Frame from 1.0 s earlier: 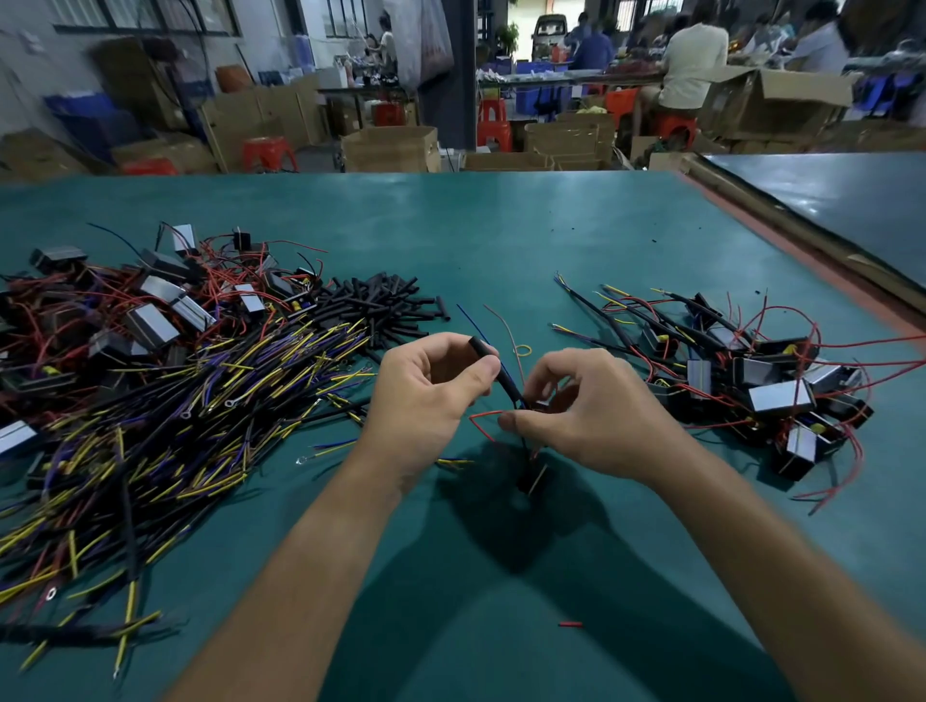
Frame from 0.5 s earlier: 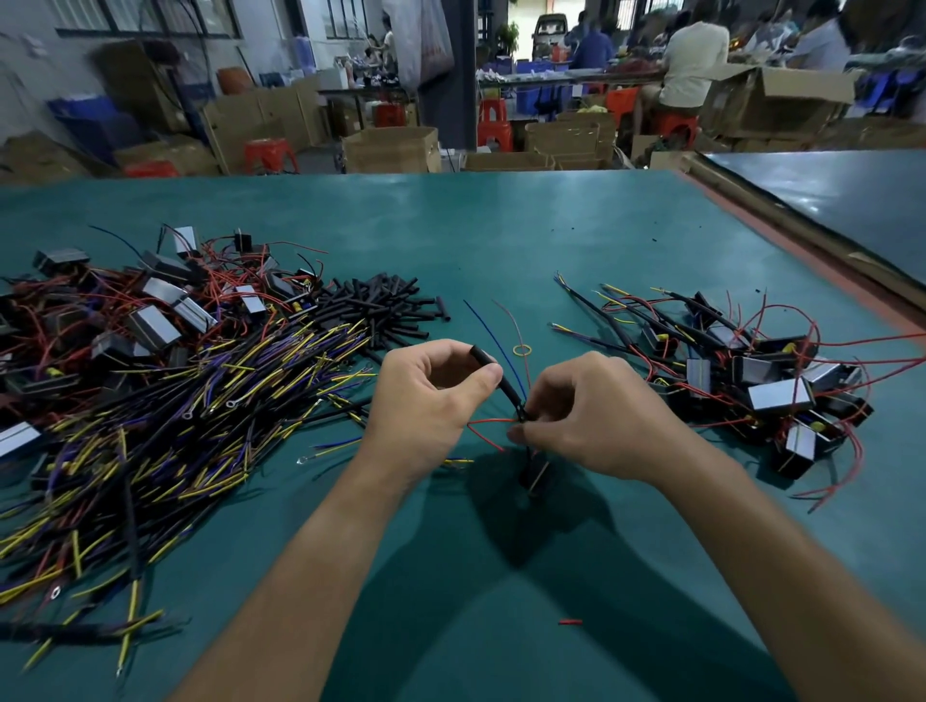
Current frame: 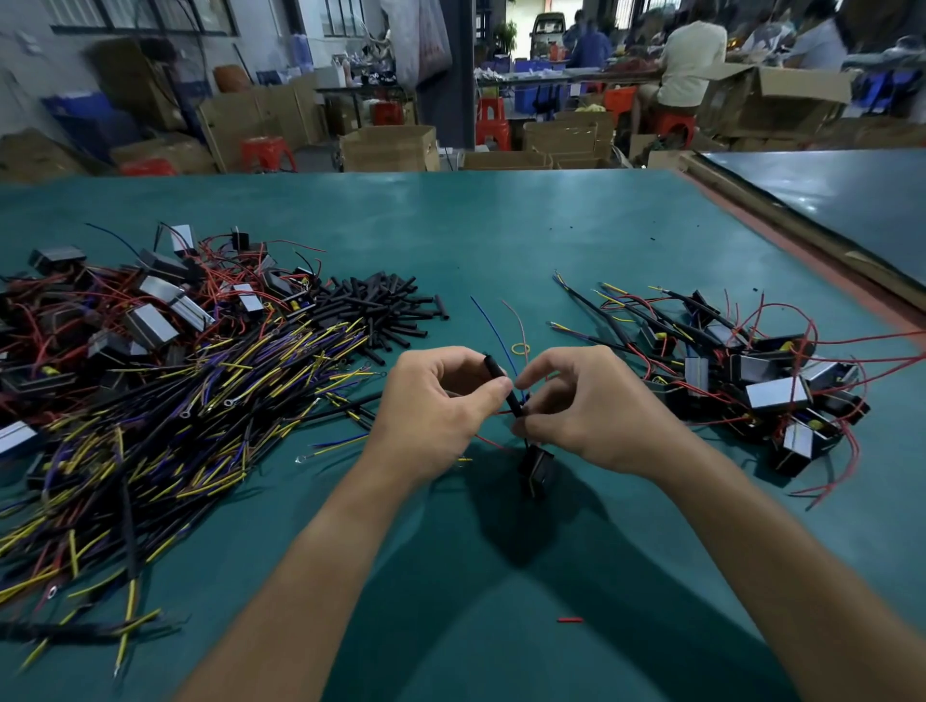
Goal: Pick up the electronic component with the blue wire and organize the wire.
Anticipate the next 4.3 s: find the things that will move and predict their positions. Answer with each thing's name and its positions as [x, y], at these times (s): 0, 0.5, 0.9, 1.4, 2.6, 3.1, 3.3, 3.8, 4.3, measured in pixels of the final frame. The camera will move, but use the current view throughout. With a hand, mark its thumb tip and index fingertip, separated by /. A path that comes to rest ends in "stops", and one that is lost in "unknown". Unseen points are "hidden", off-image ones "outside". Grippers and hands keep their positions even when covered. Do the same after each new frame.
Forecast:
black electronic component with blue and red wires: [537, 470] [545, 473] [572, 483] [562, 473] [565, 481] [573, 477] stops
short black sleeve tube: [503, 385] [535, 376] [559, 396] [564, 381] [547, 405] [538, 405] [538, 405] [534, 408] [536, 414]
left hand: [505, 382]/[508, 387] [550, 428]/[539, 389] [593, 483]/[564, 410] [557, 455]/[558, 412] [558, 403]/[554, 406] [545, 399]/[547, 412] [546, 400]/[548, 409] [544, 409]/[537, 419] [542, 415]/[536, 422]
right hand: [510, 426]/[517, 395] [524, 405]/[545, 415] [544, 426]/[562, 435] [549, 408]/[559, 419] [550, 450]/[555, 449] [549, 450]/[564, 449] [545, 449]/[562, 453] [545, 432]/[548, 435] [554, 457]/[560, 465]

